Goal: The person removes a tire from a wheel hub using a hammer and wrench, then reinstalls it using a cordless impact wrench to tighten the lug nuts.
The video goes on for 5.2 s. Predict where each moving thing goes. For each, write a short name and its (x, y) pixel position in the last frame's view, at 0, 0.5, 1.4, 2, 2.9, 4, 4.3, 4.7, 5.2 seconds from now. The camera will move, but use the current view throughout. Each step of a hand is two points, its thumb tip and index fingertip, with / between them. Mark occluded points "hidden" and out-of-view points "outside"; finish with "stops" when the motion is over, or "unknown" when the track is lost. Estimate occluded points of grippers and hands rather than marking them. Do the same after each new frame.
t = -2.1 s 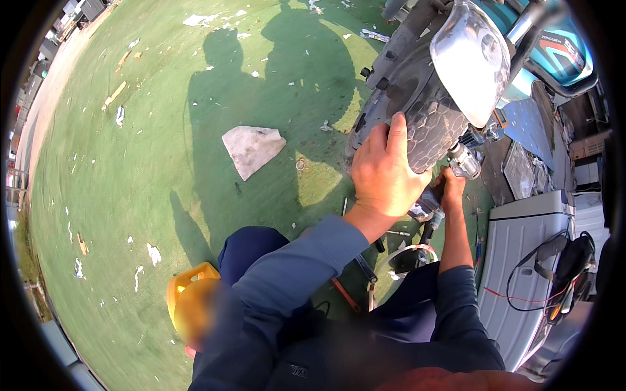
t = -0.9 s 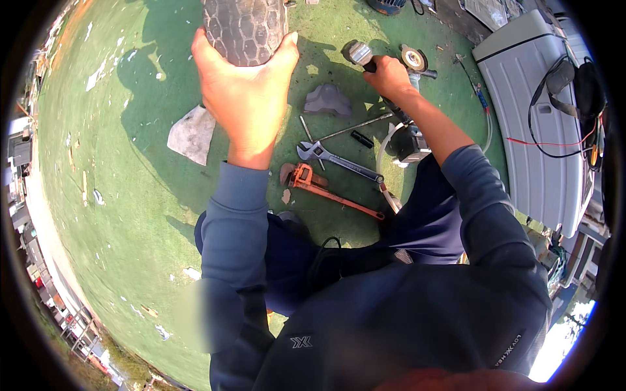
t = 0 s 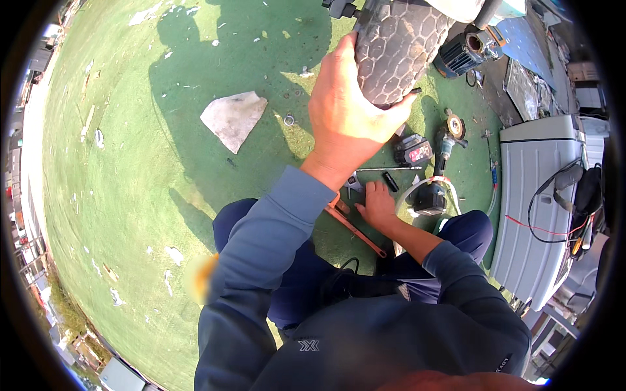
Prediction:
scooter front wheel with black tire: (399, 51) (404, 36) (415, 39) (415, 77) (408, 55) stops
orange pipe wrench: (352, 227) (352, 227) (352, 227) (352, 227) (334, 189) (288, 12) (350, 91) (344, 175) (325, 181)
dark gray rag: (380, 137) (380, 137) (380, 137) (380, 137) (380, 137) (380, 137) (380, 137) (380, 137) (375, 121)
left hand: (405, 97)/(354, 34) (429, 122)/(396, 53) (451, 132)/(441, 80) (395, 117)/(377, 89) (175, 75)/(176, 73) (150, 99)/(156, 93) (145, 92)/(148, 87) (328, 75)/(322, 62) (368, 166)/(361, 136)
right hand: (356, 203)/(367, 190) (349, 232)/(357, 218) (393, 144)/(398, 138) (394, 156)/(405, 146) (362, 208)/(371, 206) outside (426, 115)/(450, 107) (358, 205)/(362, 196) (371, 140)/(370, 137)

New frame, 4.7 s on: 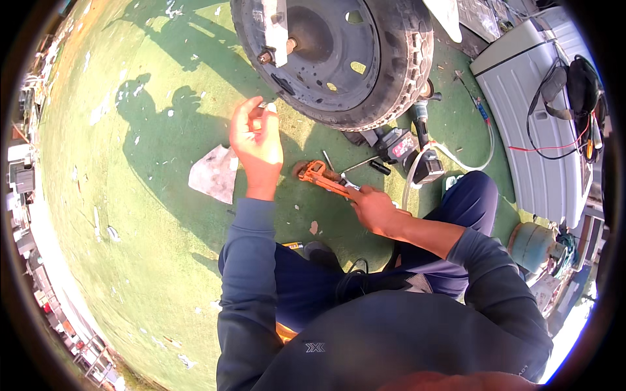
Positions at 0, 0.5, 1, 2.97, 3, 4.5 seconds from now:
cordless impact wrench: (391, 143) (391, 143) (391, 143) (317, 251) (320, 248) (267, 265)
orange pipe wrench: (333, 183) (351, 213) stops
dark gray rag: (354, 137) (338, 120) (328, 145) (358, 146) stops
black deep socket: hidden (379, 85) (379, 85) (373, 208) (372, 210) hidden
left hand: (269, 110)/(259, 100) (343, 174)/(326, 149) (355, 206)/(343, 186) (321, 251)/(312, 249) (318, 254)/(310, 251) (250, 228)/(242, 232)
right hand: (356, 205)/(358, 194) (347, 136)/(346, 133) (331, 154)/(335, 148) (341, 236)/(329, 211) (339, 237)/(328, 215) (386, 164)/(389, 159)

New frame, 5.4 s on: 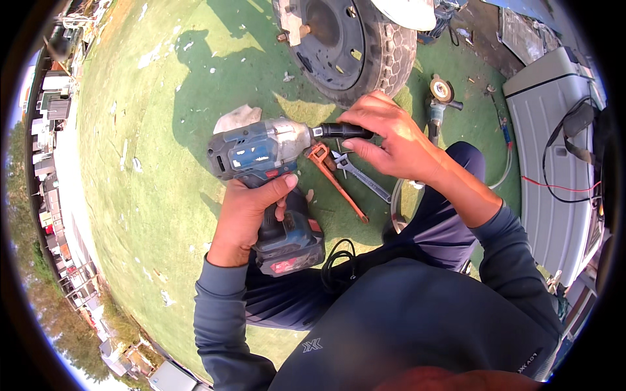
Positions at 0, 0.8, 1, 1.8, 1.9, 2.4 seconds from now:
cordless impact wrench: (269, 186) (256, 191) (258, 187) (266, 187) (266, 187) (256, 169)
black deep socket: (344, 130) (336, 140) (337, 130) (349, 122) (347, 122) (294, 91)
left hand: (292, 178)/(287, 174) (280, 188)/(273, 177) (284, 180)/(278, 173) (291, 173)/(288, 168) (293, 175)/(287, 170) (275, 150)/(273, 146)
right hand: (351, 144)/(345, 121) (342, 146)/(324, 138) (344, 135)/(327, 123) (352, 136)/(340, 112) (349, 136)/(336, 114) (367, 125)/(363, 96)

